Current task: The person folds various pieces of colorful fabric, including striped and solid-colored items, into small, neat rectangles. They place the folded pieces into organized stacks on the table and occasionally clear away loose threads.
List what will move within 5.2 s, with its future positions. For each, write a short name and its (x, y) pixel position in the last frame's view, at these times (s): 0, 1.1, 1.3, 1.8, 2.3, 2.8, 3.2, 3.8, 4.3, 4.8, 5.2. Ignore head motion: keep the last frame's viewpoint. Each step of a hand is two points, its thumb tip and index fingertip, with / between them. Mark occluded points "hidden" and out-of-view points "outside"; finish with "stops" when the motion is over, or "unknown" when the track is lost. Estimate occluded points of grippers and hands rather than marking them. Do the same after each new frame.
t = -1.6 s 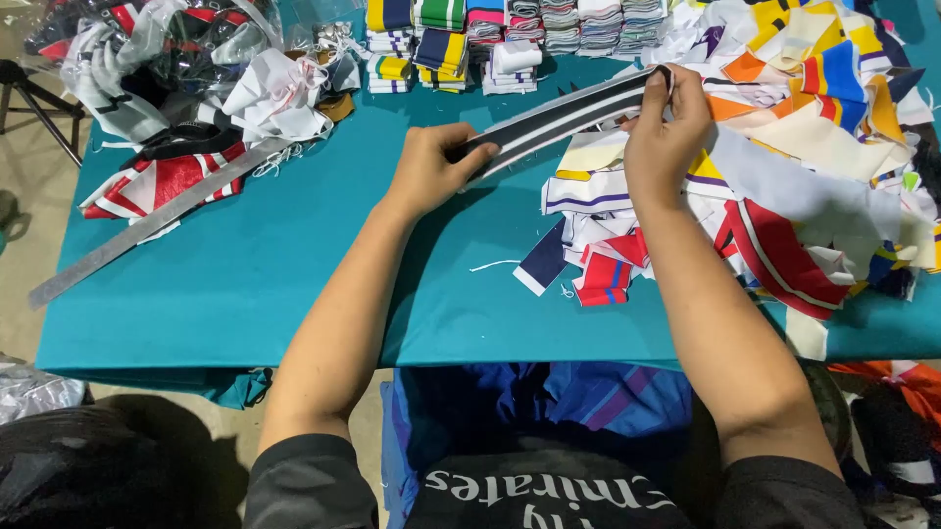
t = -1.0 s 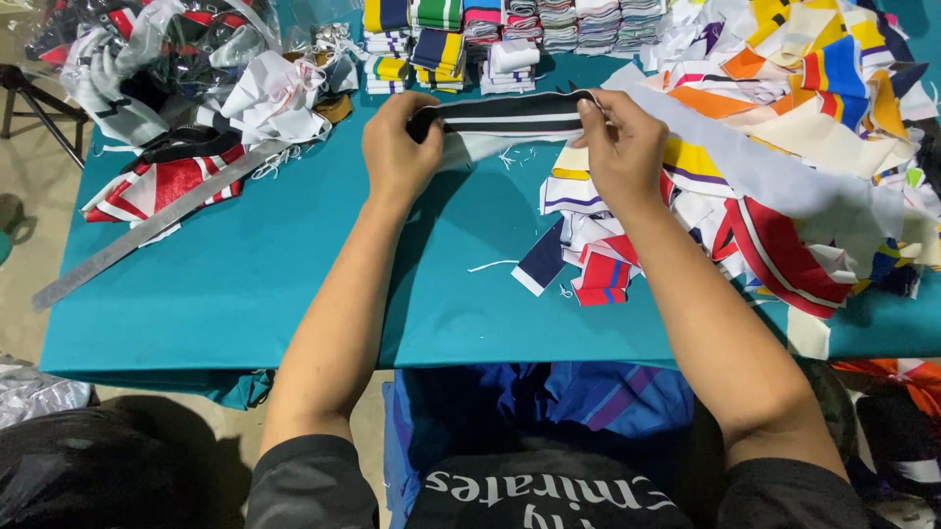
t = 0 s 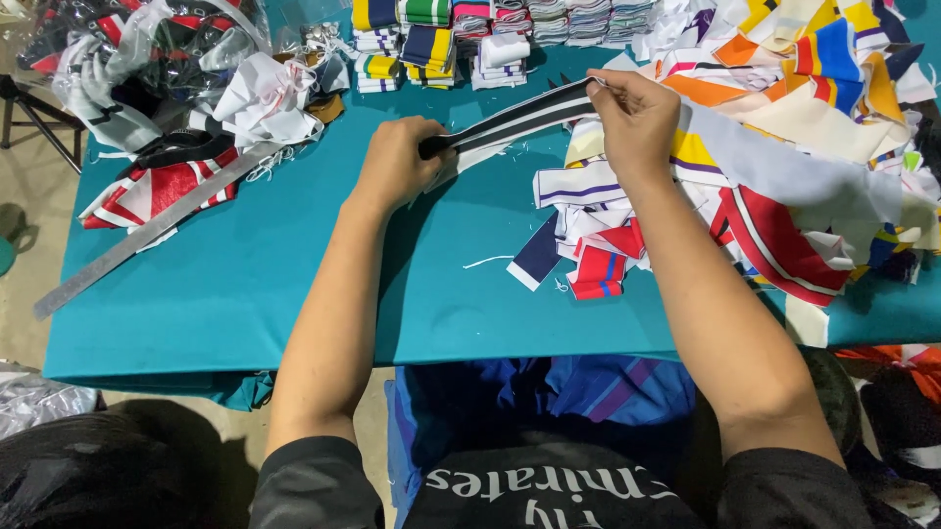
black fabric strip with white stripes: (515, 122) (487, 137) (483, 134) (481, 137) (504, 117) (537, 116) (507, 138) (506, 136) (515, 135) (507, 141) (509, 148)
left hand: (446, 153)/(449, 145) (419, 156)/(407, 157) (410, 149)/(394, 151) (406, 159)/(394, 164) (416, 141)/(409, 141) (493, 140)/(484, 144) (496, 156)/(492, 136) (501, 146)/(505, 156) (508, 153)/(499, 168) (484, 141)/(492, 142) (496, 161)/(504, 162)
right hand: (591, 82)/(591, 66) (568, 105)/(569, 93) (566, 108)/(567, 94) (570, 111)/(573, 96) (599, 83)/(601, 79) (592, 86)/(591, 88) (506, 152)/(507, 149) (501, 150)/(494, 159) (620, 222)/(630, 170) (548, 131)/(526, 88) (516, 168)/(494, 124)

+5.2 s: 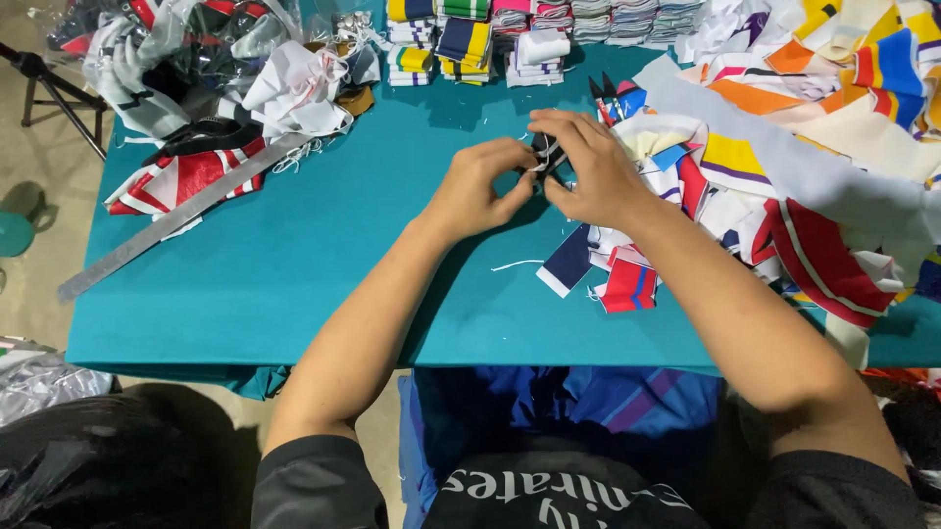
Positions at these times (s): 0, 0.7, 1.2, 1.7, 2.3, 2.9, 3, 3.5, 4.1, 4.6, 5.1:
black fabric strip with white stripes: (544, 156) (547, 150) (545, 153) (545, 152) (532, 171) (534, 178) (534, 175) (535, 170) (543, 165) stops
left hand: (531, 168)/(539, 170) (527, 168)/(527, 169) (522, 170)/(523, 169) (530, 170)/(529, 164) (505, 161)/(512, 159) (500, 170)/(513, 168) (509, 171)/(517, 167) (516, 173)/(519, 171) (519, 171)/(521, 169) (522, 177)/(517, 170) (529, 183)/(513, 180)
right hand: (549, 175)/(530, 130) (606, 218)/(613, 192) (605, 95)/(612, 47) (567, 157)/(550, 103) (548, 166)/(538, 144) (565, 163)/(552, 154) (563, 163)/(549, 152) (566, 168)/(551, 151) (569, 164)/(565, 156) (573, 162)/(573, 150) (586, 151)/(580, 144)

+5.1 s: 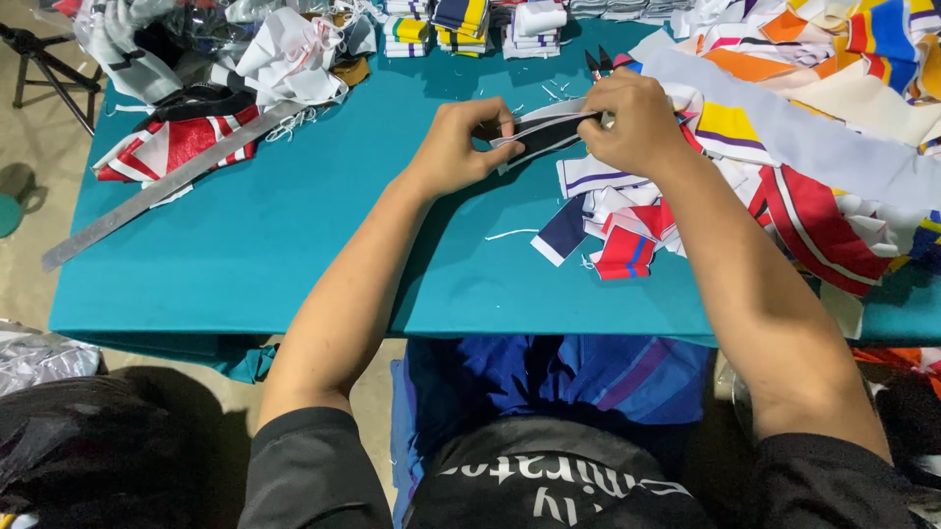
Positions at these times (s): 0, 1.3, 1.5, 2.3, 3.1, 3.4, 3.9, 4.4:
left hand: (523, 145)/(508, 141) (526, 130)/(518, 138) (521, 134)/(523, 135) (519, 127)/(524, 136) (532, 159)/(532, 143) (533, 149)/(530, 145) (529, 152)/(518, 156) (512, 134)/(511, 129)
right hand: (581, 118)/(575, 112) (549, 122)/(571, 120) (522, 154)/(540, 154) (524, 148)/(532, 158) (533, 149)/(535, 137) (528, 147)/(536, 135) (552, 141)/(551, 131) (561, 124)/(570, 114)

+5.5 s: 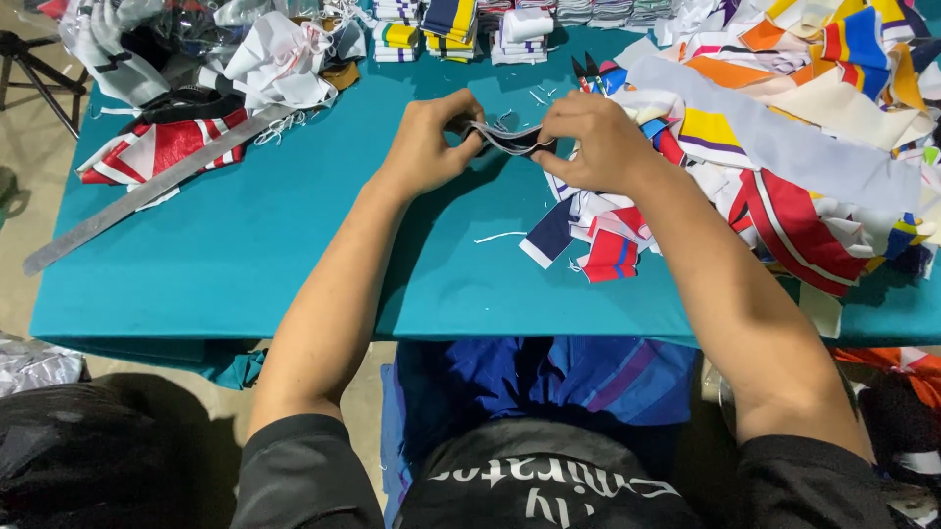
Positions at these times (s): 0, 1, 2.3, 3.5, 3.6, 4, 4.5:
black fabric strip with white stripes: (512, 140) (496, 148) (523, 129) (532, 147) (533, 146) (528, 150) (508, 161)
left hand: (474, 133)/(480, 130) (470, 128)/(479, 123) (490, 126)/(497, 123) (505, 160)/(517, 141) (507, 162)/(522, 154) (500, 159)/(521, 154) (514, 122)/(506, 161)
right hand: (535, 153)/(539, 141) (513, 165)/(519, 167) (565, 126)/(559, 109) (565, 118)/(562, 111) (566, 118)/(563, 107) (548, 139)/(554, 109) (513, 150)/(521, 108)

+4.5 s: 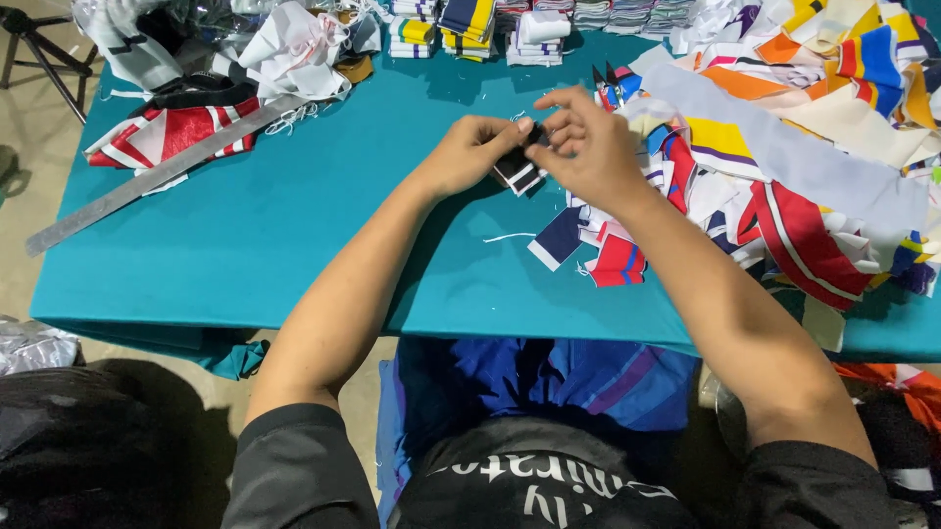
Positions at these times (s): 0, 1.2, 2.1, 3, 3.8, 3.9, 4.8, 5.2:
black fabric strip with white stripes: (522, 162) (535, 150) (533, 147) (542, 147) (540, 136) (539, 134) (535, 142) (532, 143)
left hand: (531, 124)/(520, 162) (523, 154)/(530, 151) (522, 154)/(516, 147) (537, 145)/(536, 145) (526, 130)/(528, 132) (522, 127)/(526, 126) (507, 134)/(526, 127) (508, 138)/(521, 129)
right hand: (528, 151)/(538, 110) (547, 155)/(544, 146) (549, 148)/(543, 140) (552, 142)/(548, 136) (545, 135)/(538, 128) (544, 136)/(536, 127) (563, 132)/(533, 132) (560, 134)/(528, 131)

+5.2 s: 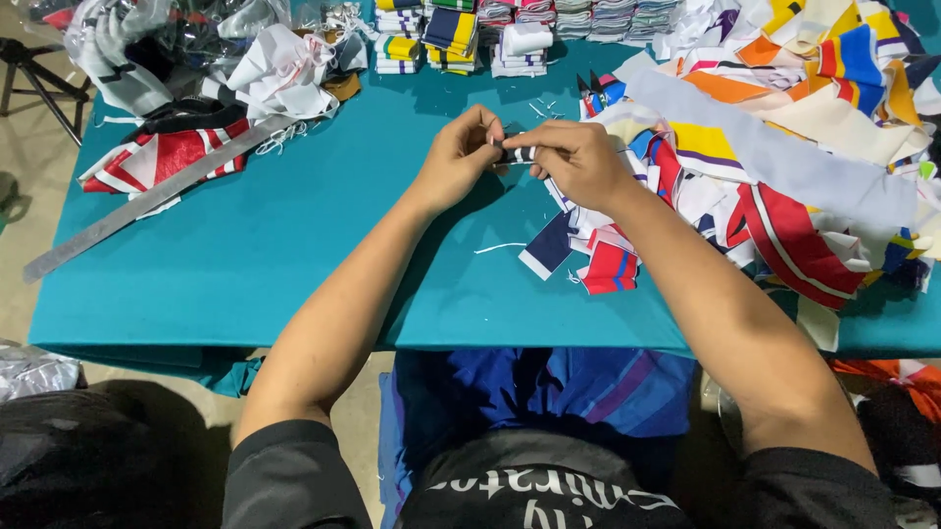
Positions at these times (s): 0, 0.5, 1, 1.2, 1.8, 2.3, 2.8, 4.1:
black fabric strip with white stripes: (518, 153) (515, 135) (513, 127) (510, 134) (401, 25) (397, 37) (408, 37) (396, 29)
left hand: (494, 148)/(506, 139) (508, 129)/(512, 140) (507, 129)/(514, 134) (498, 134)/(503, 138) (382, 11)/(380, 11) (384, 31)/(371, 16) (396, 54)/(407, 39) (568, 177)/(571, 152)
right hand: (545, 142)/(512, 141) (522, 141)/(516, 146) (525, 133)/(522, 128) (527, 133)/(525, 132) (527, 151)/(520, 153) (522, 156)/(514, 155) (525, 155)/(520, 152) (637, 116)/(657, 91)

